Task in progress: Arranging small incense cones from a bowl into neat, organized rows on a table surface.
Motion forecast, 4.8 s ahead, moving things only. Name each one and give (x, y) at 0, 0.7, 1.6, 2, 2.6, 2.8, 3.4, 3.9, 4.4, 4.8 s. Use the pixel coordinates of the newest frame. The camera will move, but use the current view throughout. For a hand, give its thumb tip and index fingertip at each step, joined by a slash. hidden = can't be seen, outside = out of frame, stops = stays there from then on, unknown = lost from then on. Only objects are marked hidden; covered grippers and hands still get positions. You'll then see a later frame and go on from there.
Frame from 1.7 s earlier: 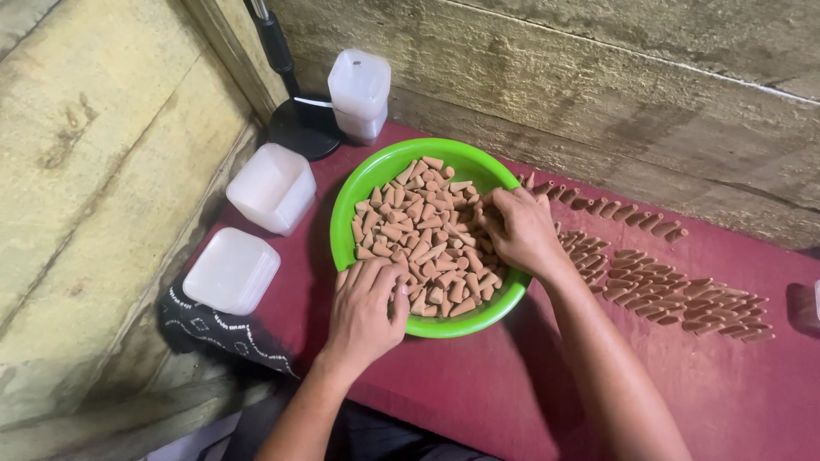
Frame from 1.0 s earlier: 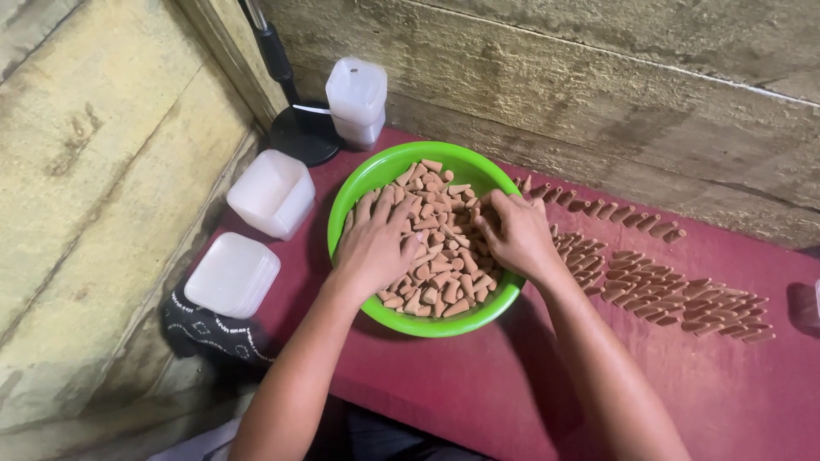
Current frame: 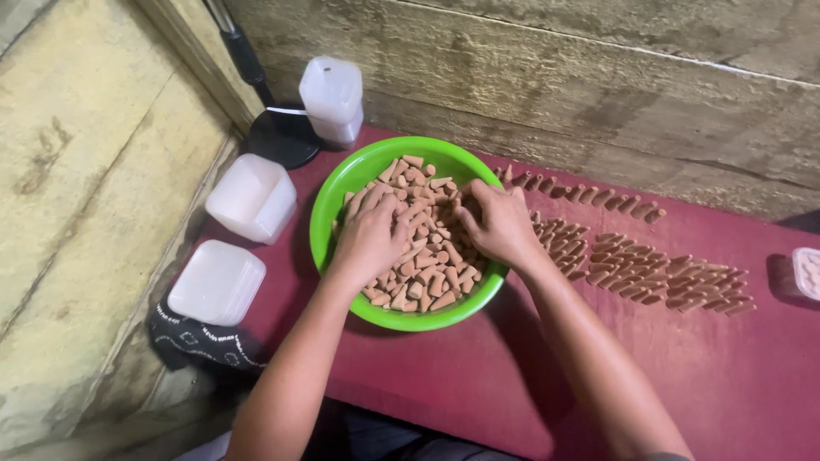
left hand: (404, 226)/(394, 219) (420, 247)/(416, 237) (362, 190)/(359, 171) (337, 234)/(333, 205) (327, 247)/(342, 223) (326, 244)/(341, 222) (325, 243)/(339, 224) (324, 249)/(338, 230) (340, 294)/(322, 249) (341, 293)/(332, 257)
right hand: (457, 216)/(461, 200) (457, 212)/(462, 199) (447, 220)/(456, 212) (394, 180)/(390, 158) (416, 228)/(407, 211) (437, 193)/(426, 184) (368, 287)/(368, 234) (365, 289)/(349, 275) (452, 249)/(441, 229) (418, 258)/(408, 228)

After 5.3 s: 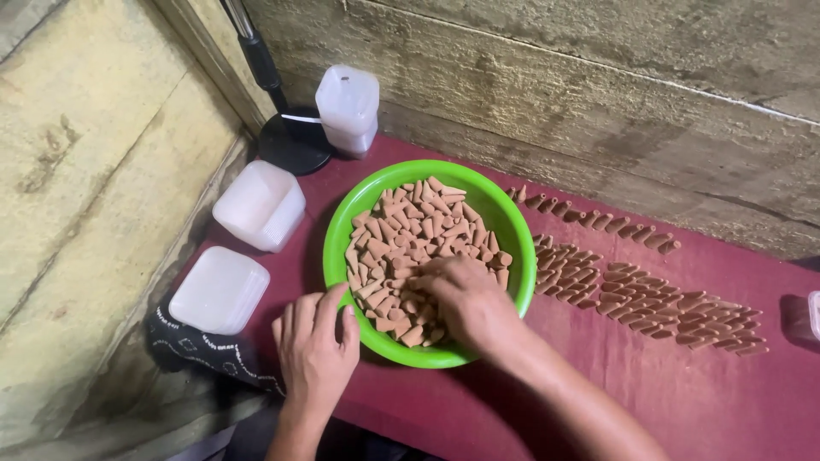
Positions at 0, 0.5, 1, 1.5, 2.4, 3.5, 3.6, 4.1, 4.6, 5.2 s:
left hand: (347, 307)/(345, 286) (355, 307)/(364, 293) (351, 310)/(366, 293) (351, 309)/(366, 293) (350, 311)/(366, 295) (351, 314)/(366, 302) (351, 314)/(367, 303) (434, 347)/(444, 311) (437, 282)/(452, 255) (465, 313)/(475, 279)
right hand: (419, 300)/(416, 280) (505, 242)/(494, 248) (462, 257)/(454, 266) (485, 242)/(467, 226) (484, 262)/(476, 227) (459, 268)/(451, 248) (460, 264)/(450, 246) (509, 258)/(490, 254) (518, 256)/(492, 260) (521, 255)/(496, 255)

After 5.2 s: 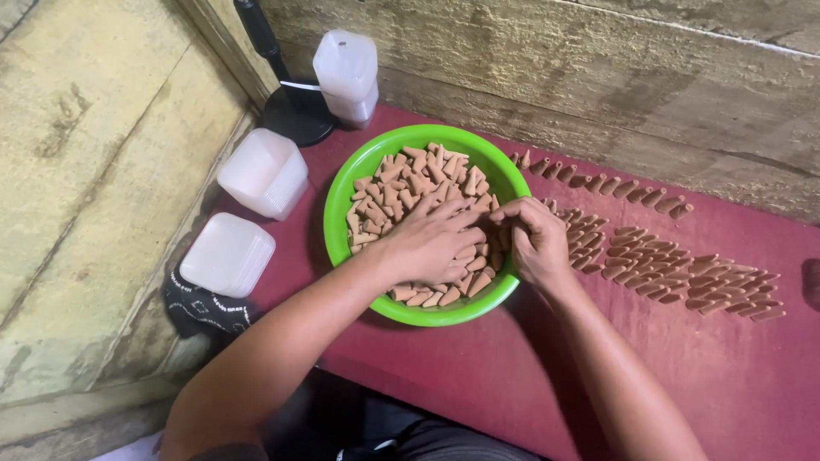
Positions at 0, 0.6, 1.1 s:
left hand: (463, 277)/(473, 244) (425, 193)/(436, 166) (360, 210)/(366, 199)
right hand: (519, 219)/(493, 219) (512, 221)/(491, 219) (495, 224)/(480, 224)

